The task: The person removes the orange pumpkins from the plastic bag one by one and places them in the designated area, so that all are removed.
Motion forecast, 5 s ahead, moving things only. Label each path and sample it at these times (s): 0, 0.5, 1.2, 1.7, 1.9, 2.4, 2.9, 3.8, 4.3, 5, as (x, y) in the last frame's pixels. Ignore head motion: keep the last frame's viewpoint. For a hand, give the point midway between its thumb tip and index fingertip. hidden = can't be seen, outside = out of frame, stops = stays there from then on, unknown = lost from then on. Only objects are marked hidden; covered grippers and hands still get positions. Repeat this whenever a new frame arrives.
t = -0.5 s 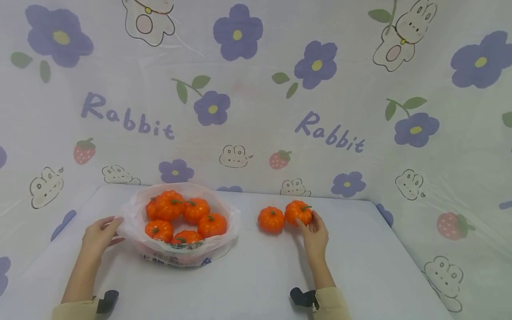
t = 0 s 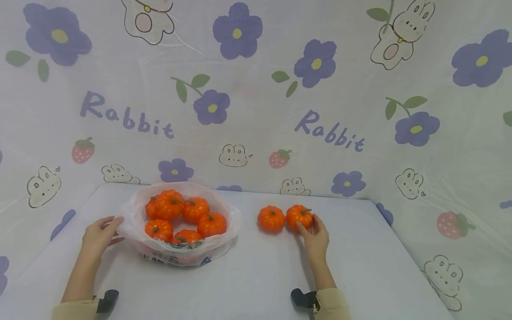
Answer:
right hand: (306, 213) (306, 214) (306, 202) (294, 195) (285, 194) (262, 195) (243, 199) (223, 208) (224, 212) (224, 213)

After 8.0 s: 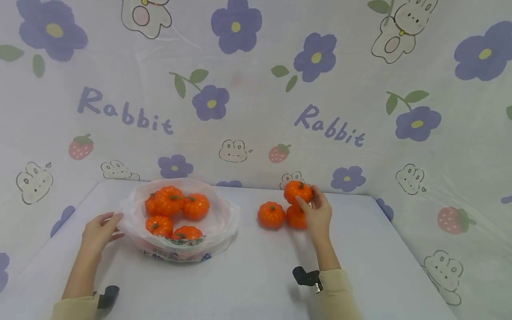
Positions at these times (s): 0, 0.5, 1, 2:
small orange pumpkin: (298, 193) (319, 196) (328, 208) (327, 219)
right hand: (305, 187) (324, 191) (333, 201) (332, 211)

